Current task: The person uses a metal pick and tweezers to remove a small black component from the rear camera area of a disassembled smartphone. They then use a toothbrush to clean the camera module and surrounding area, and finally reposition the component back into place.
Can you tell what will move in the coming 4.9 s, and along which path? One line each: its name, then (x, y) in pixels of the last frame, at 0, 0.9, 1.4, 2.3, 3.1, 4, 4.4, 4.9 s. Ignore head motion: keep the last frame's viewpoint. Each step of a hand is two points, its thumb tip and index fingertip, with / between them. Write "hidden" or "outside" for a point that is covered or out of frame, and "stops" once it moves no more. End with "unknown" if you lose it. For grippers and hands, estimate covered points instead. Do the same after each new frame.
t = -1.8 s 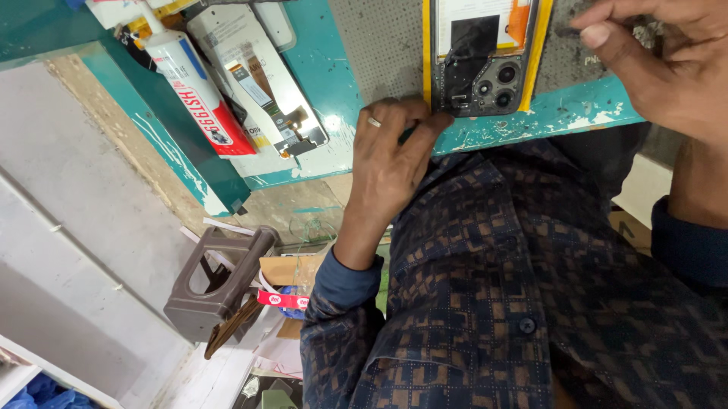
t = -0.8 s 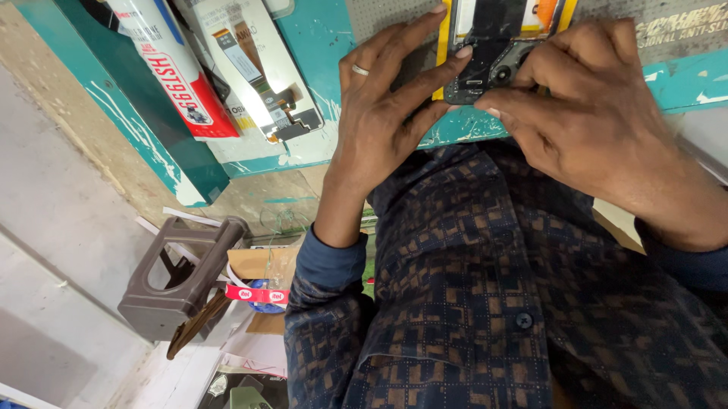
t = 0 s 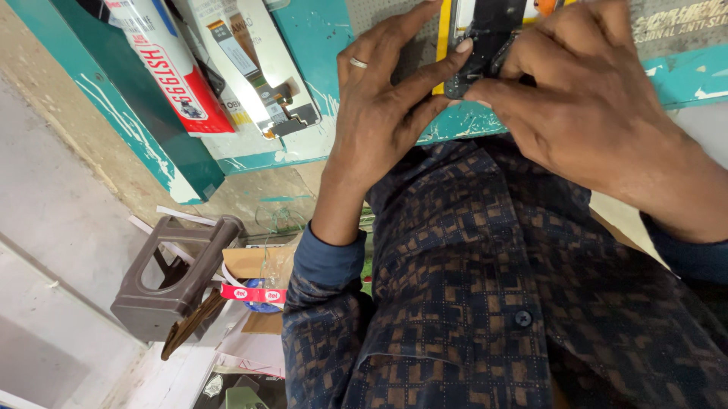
thin metal blade pick: hidden hidden hidden hidden hidden hidden (618, 37) outside
left hand: (454, 106)/(465, 54) (454, 106)/(462, 57) (454, 105)/(462, 56) (454, 104)/(463, 55) (450, 106)/(459, 53) (446, 107)/(453, 53) (451, 105)/(454, 57) (442, 105)/(441, 98)
right hand: (492, 109)/(481, 89) (487, 110)/(480, 85) (496, 105)/(484, 81) (505, 102)/(490, 77) (512, 99)/(498, 77) (538, 106)/(529, 83) (640, 37)/(608, 32) unknown

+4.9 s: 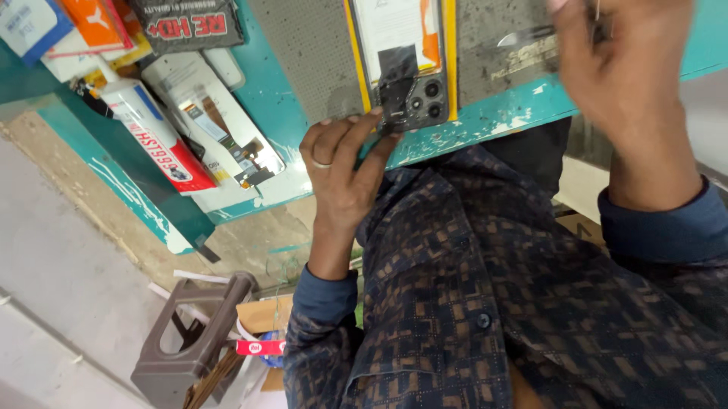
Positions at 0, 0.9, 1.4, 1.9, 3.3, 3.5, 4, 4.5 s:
green and black toothbrush: hidden (535, 94) (545, 104) (586, 99) (420, 140) (385, 146) (311, 174) (309, 175)
dark cleaner bottle with white label: hidden hidden hidden hidden outside outside (490, 20) (474, 37)
left hand: (395, 141)/(391, 136) (399, 87)/(402, 42) (399, 89)/(403, 42) (391, 87)/(397, 39) (408, 103)/(428, 108) (369, 115)/(385, 112) (282, 153)/(302, 151) (279, 155)/(299, 152)

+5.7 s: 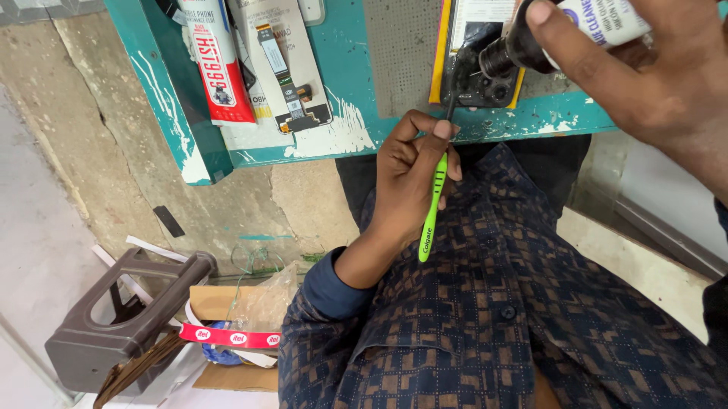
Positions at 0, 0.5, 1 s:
green and black toothbrush: (441, 159) (403, 152) (420, 132)
left hand: (440, 126)/(450, 136) (399, 122)/(412, 124) (405, 105)/(416, 109)

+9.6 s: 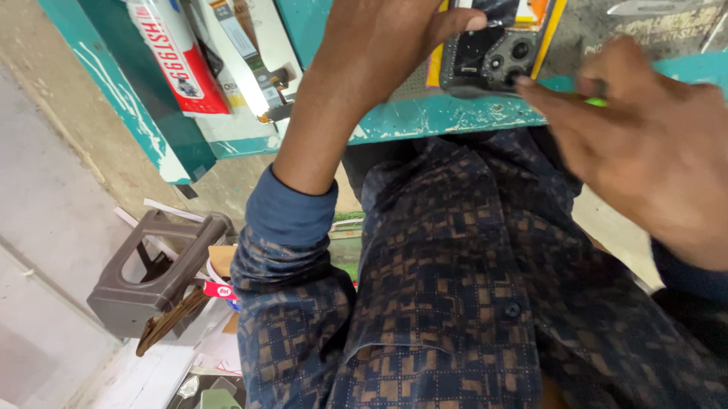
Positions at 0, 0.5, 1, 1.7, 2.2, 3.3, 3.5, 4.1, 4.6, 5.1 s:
thin metal blade pick: (653, 7) (653, 7) (653, 7) (653, 7) (649, 2) (496, 112) (490, 112) (475, 83) (464, 86) (461, 85)
green and black toothbrush: (587, 100) (574, 99) hidden hidden hidden outside outside hidden hidden hidden

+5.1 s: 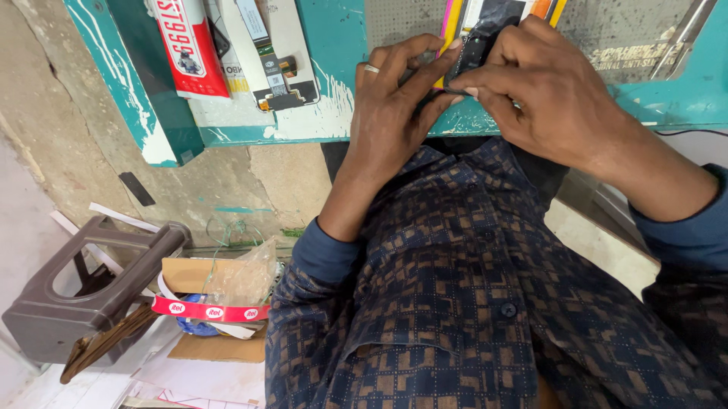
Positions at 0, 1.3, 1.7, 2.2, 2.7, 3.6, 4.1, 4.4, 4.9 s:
thin metal blade pick: (461, 91) (456, 91) (459, 92) (461, 92) (465, 91) (466, 91) (466, 92) (461, 92) (530, 47)
left hand: (459, 101)/(458, 49) (460, 101)/(459, 47) (461, 102)/(459, 48) (462, 103)/(461, 47) (462, 103)/(461, 47) (463, 104)/(462, 49) (457, 102)/(458, 51) (454, 102)/(456, 51) (430, 110)/(440, 74)
right hand: (475, 94)/(459, 85) (474, 91)/(468, 85) (475, 95)/(474, 82) (472, 97)/(474, 85) (476, 95)/(478, 84) (475, 86)/(475, 77) (472, 94)/(475, 81) (464, 87)/(464, 77) (558, 64)/(545, 55)

